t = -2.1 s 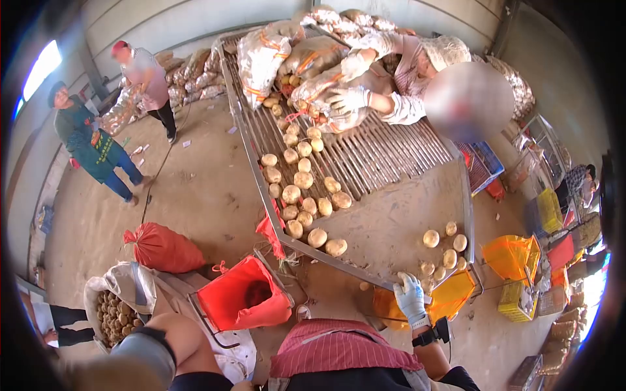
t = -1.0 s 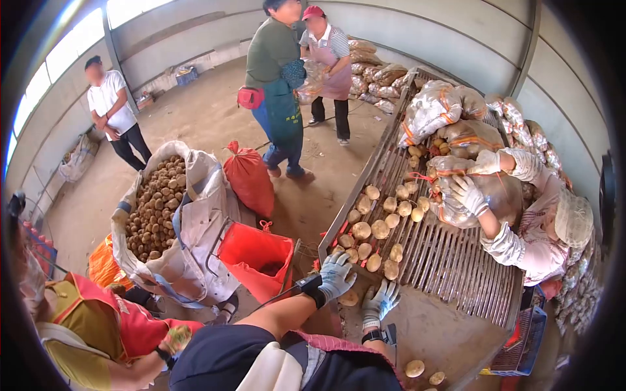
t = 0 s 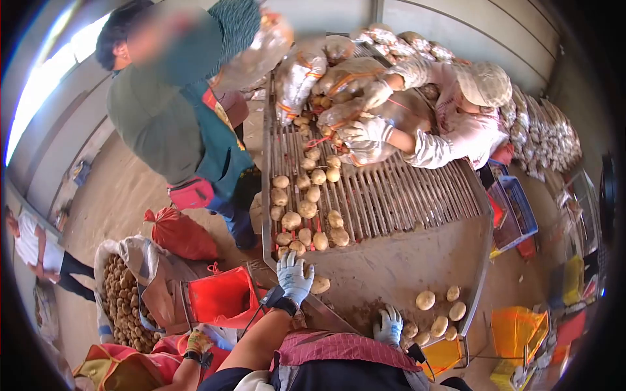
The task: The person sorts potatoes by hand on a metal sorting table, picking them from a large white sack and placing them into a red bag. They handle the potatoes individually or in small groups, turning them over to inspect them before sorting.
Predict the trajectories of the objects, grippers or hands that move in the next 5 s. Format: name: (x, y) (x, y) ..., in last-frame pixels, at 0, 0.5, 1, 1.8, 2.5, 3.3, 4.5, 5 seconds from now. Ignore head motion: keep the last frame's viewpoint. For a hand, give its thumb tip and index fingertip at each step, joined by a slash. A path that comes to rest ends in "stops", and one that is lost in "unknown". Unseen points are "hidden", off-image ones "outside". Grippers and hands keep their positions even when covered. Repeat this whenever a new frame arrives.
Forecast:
group of loose potatoes: (305, 203) (305, 203) (305, 203) (305, 203) (301, 220) (334, 223) (389, 311) (389, 311)
left hand: (312, 268)/(303, 261) (312, 271)/(305, 262) (312, 270)/(305, 261) (312, 270)/(305, 261) (293, 242)/(269, 229) (304, 243)/(283, 228) (320, 271)/(315, 260) (321, 273)/(317, 267)
right hand: (375, 324)/(381, 311) (375, 324)/(380, 311) (375, 324)/(380, 310) (378, 316)/(381, 306) (268, 200)/(273, 191) (301, 179)/(306, 168) (332, 202)/(337, 186) (363, 234)/(367, 232)

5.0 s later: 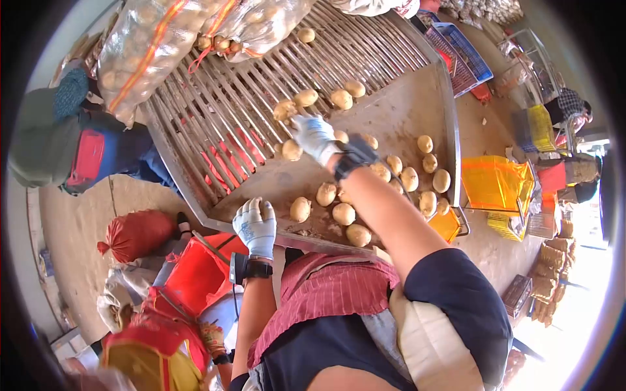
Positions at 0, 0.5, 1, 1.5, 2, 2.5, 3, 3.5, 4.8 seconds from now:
rough knobbly potato: (285, 109) (285, 109) (285, 109) (285, 109) (285, 109) (292, 124) (292, 193) (360, 214) hidden
round brown potato: (300, 209) (300, 209) (318, 216) (310, 214) (310, 214) (310, 214) (310, 214) (366, 236) hidden
handful of yellow potatoes: (347, 95) (347, 95) (347, 95) (347, 95) (347, 95) (320, 120) (391, 144) (391, 144) hidden
group of loose potatoes: (367, 195) (371, 180) (395, 187) (386, 185) (376, 193) (376, 193) (389, 202) (403, 199) (391, 206)
left hand: (267, 204)/(259, 199) (275, 207)/(266, 198) (308, 205)/(304, 194) (271, 220)/(272, 214) (281, 208)/(277, 207) (281, 208)/(277, 210) (287, 198)/(270, 188) (361, 217)/(352, 199) (308, 207)/(305, 206)
right hand: (294, 133)/(297, 128) (309, 179)/(305, 176) (333, 201)/(333, 188) (403, 219)/(404, 206) (388, 78)/(398, 62) (290, 128)/(299, 110) (376, 201)/(374, 182) (385, 230)/(390, 216) (388, 200)/(385, 183)

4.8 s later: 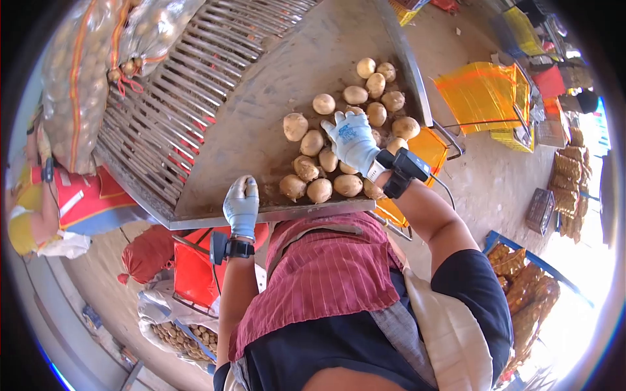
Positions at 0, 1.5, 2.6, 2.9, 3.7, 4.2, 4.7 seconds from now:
long knife: hidden (228, 385) hidden hidden (238, 360) (223, 343) hidden
left hand: (249, 179)/(249, 178) (201, 351)/(203, 344) (228, 198)/(224, 196) (229, 199)/(225, 198) (245, 360)/(248, 370) (234, 345)/(234, 342) (204, 300)/(204, 298)
right hand: (336, 142)/(327, 124) (266, 146)/(261, 138) (273, 227)/(260, 211) (276, 223)/(266, 207) (274, 185)/(277, 174) (276, 194)/(280, 180) (274, 219)/(269, 203)

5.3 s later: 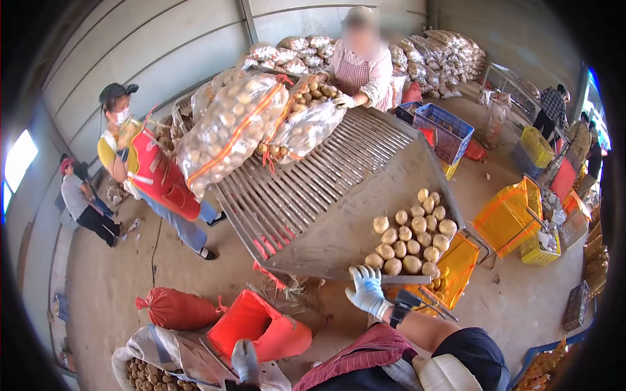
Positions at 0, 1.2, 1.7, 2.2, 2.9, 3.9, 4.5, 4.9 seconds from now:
left hand: (249, 343)/(249, 343) (311, 251)/(305, 251) (313, 250)/(308, 256) (312, 249)/(308, 252) (309, 247)/(298, 244) (309, 246)/(302, 244) stops
right hand: (349, 289)/(353, 269) (448, 213)/(452, 210) (437, 205)/(442, 199) (448, 214)/(451, 210) stops

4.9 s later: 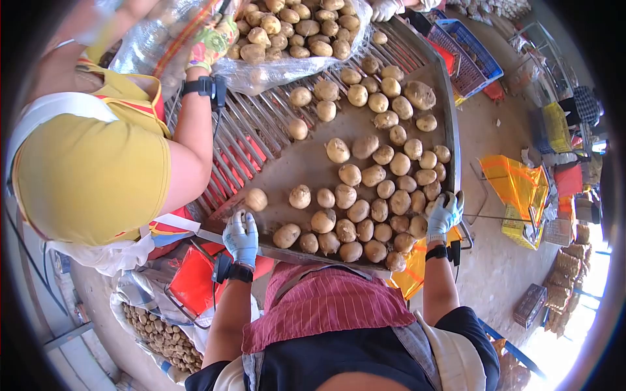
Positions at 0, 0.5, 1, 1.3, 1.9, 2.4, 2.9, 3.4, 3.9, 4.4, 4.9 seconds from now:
clear plastic potato sack with orange stripes: (289, 44) (289, 44) (289, 44) (289, 44) (289, 44) (289, 44) (289, 44) (289, 44) (289, 44) (308, 27) (285, 57)
right hand: (444, 197)/(449, 194) (444, 197)/(449, 194) (426, 138)/(438, 124) (323, 88)/(324, 61) (278, 99)/(284, 98) outside (282, 3)/(277, 0) (278, 3)/(278, 8) (285, 24)/(292, 31) (286, 23)/(292, 31) (312, 73)/(318, 82)

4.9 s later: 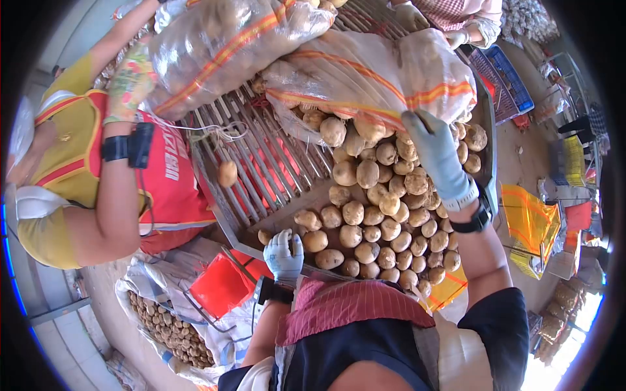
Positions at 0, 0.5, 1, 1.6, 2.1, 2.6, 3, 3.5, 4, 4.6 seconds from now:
clear plastic potato sack with orange stripes: (367, 83) (370, 83) (421, 94) stops
left hand: (296, 237)/(290, 232) (310, 148)/(294, 128) (335, 197)/(330, 183) (394, 195)/(385, 160) (375, 161)/(368, 147) (374, 173)/(366, 165) (374, 184)/(353, 147) (370, 193)/(354, 148) (369, 187)/(347, 154) (371, 186)/(332, 160)
right hand: (403, 115)/(402, 123) (444, 44)/(442, 41) (412, 163)/(410, 139) (410, 149)/(418, 129) (424, 118)/(445, 104) (424, 106)/(445, 97) (426, 102)/(459, 100) (387, 150)/(406, 122) (366, 136)/(386, 124) (361, 141)/(370, 134)

